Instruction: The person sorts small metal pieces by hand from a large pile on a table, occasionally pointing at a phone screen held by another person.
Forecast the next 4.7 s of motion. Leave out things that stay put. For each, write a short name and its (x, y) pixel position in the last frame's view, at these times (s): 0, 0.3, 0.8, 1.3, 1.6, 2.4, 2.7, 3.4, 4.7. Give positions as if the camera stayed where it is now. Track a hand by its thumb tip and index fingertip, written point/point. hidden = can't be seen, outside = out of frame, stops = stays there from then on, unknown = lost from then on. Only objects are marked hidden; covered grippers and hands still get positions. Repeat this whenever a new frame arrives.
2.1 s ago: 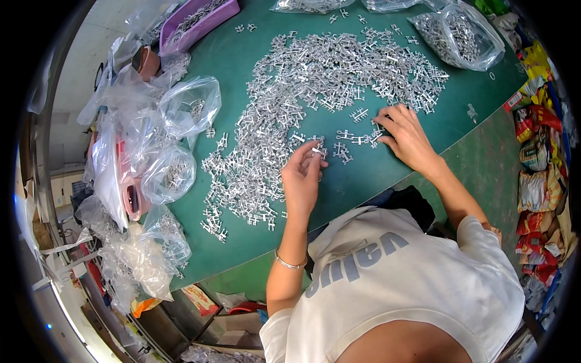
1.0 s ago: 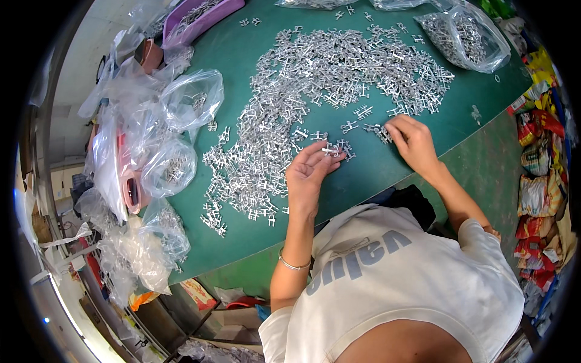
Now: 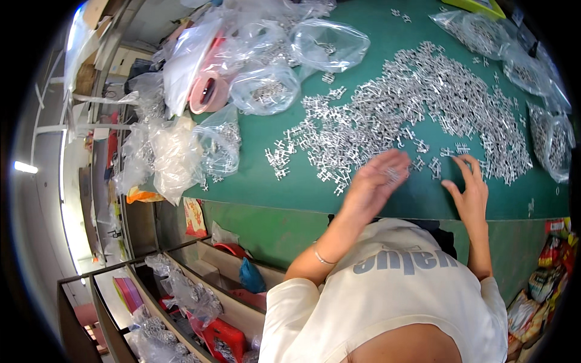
handful of silver metal pieces: (435, 167) (435, 167) (435, 167) (435, 167) (449, 165) (449, 179) (459, 187) (440, 187) (433, 201)
left hand: (386, 163)/(390, 148) (257, 102)/(243, 92) (403, 179)/(408, 163) (415, 177)/(416, 163) (411, 167)/(414, 151) (444, 181)/(449, 174) (448, 189)/(458, 186) (452, 178)/(458, 167) (448, 182)/(450, 169)
right hand: (448, 181)/(456, 163) (449, 177)/(453, 166) (448, 157)/(450, 151) (442, 175)/(447, 159) (454, 168)/(451, 162) (451, 186)/(451, 178) (461, 191)/(459, 180) (481, 163)/(499, 149) (500, 200)/(499, 196)

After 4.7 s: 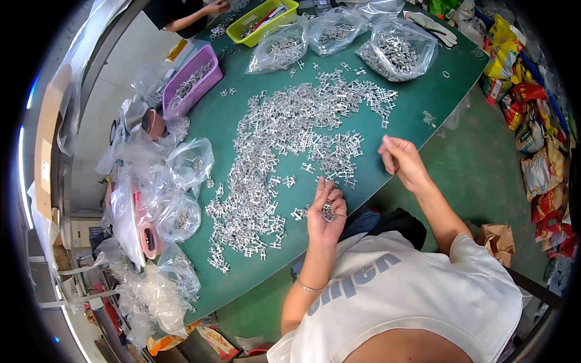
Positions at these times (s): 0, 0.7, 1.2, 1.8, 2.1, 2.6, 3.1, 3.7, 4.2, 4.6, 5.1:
handful of silver metal pieces: (328, 211) (331, 202) (330, 202) (328, 201) (330, 201) (325, 201) (328, 196) (323, 197) (345, 171) (342, 174) (357, 164)
left hand: (325, 188)/(321, 177) (332, 189)/(330, 173) (322, 191)/(328, 182) (327, 179)/(340, 174) (315, 177)/(343, 169) (311, 175)/(336, 162) (317, 172)/(331, 167) (313, 176)/(326, 177) (335, 174)/(337, 157) (328, 169)/(320, 153) (289, 168)/(288, 158)
right hand: (381, 155)/(379, 152) (363, 147)/(357, 133) (370, 123)/(364, 123) (351, 158)/(348, 157) (349, 152)/(341, 144) (344, 177)/(339, 169) (336, 177)/(333, 172) (345, 154)/(339, 149) (336, 154)/(328, 153) (333, 153)/(317, 154) (351, 141)/(331, 147)

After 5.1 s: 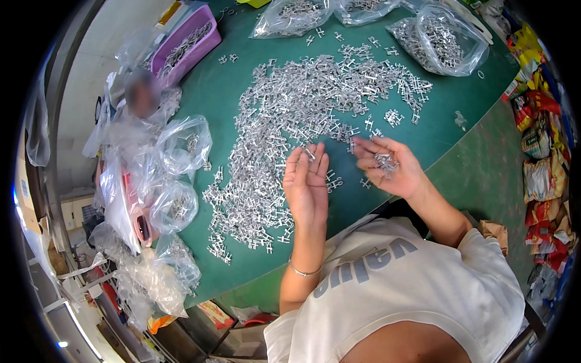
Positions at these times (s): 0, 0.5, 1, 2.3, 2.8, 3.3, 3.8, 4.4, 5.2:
handful of silver metal pieces: (386, 163) (383, 158) (380, 154) (375, 160) (380, 160) (405, 151) (397, 120) (412, 136) (407, 130)
left hand: (306, 158)/(304, 146) (354, 155)/(345, 140) (357, 159)/(349, 145) (354, 163)/(351, 154) (351, 165)/(353, 152) (325, 166)/(323, 150) (319, 167)/(301, 151) (348, 168)/(346, 153) (355, 171)/(356, 159)
right hand: (381, 136)/(358, 139) (382, 145)/(381, 125) (366, 151)/(363, 147) (362, 162)/(357, 156) (366, 161)/(363, 162) (413, 135)/(404, 142) (390, 122)/(395, 109) (412, 112)/(395, 116) (406, 111)/(394, 110)

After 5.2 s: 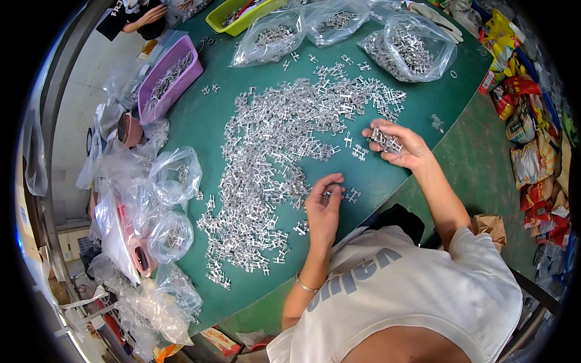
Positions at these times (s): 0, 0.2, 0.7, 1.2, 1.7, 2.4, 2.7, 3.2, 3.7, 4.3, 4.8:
handful of silver metal pieces: (386, 141) (395, 133) (396, 119) (396, 107) (396, 96) (365, 144) (361, 151) (365, 135) (399, 125) (428, 57) hidden
small silver metal piece: hidden hidden hidden hidden hidden hidden hidden (282, 177) (312, 186) (315, 189) (322, 183)
left hand: (339, 187)/(340, 175) (338, 185)/(339, 173) (343, 144)/(336, 125) (332, 135)/(333, 118) (324, 162)/(321, 148) (346, 165)/(343, 162) (262, 157)/(271, 156) (277, 175)/(279, 156) (309, 193)/(307, 171) (309, 198)/(308, 173) (317, 200)/(309, 168)
right hand: (382, 123)/(372, 124) (397, 114)/(381, 112) (380, 118)/(381, 107) (391, 104)/(392, 95) (389, 97)/(390, 93) (357, 142)/(354, 139) (341, 138)/(334, 141) (371, 109)/(346, 113) (401, 102)/(387, 103) (429, 39)/(418, 34) (329, 184)/(322, 176)

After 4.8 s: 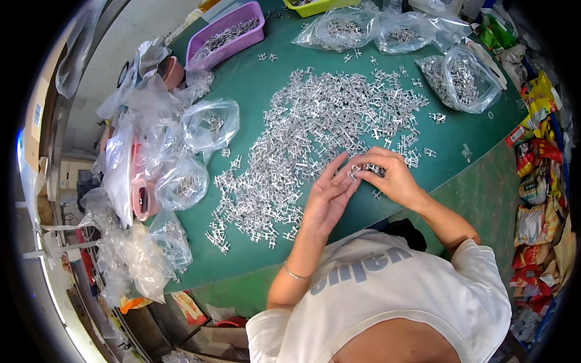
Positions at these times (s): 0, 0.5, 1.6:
small silver metal piece: (354, 172) (481, 83) hidden
left hand: (347, 185)/(344, 155) (347, 189)/(348, 160) (303, 180)/(308, 171)
right hand: (361, 173)/(356, 165) (476, 80)/(478, 76) (309, 190)/(301, 185)

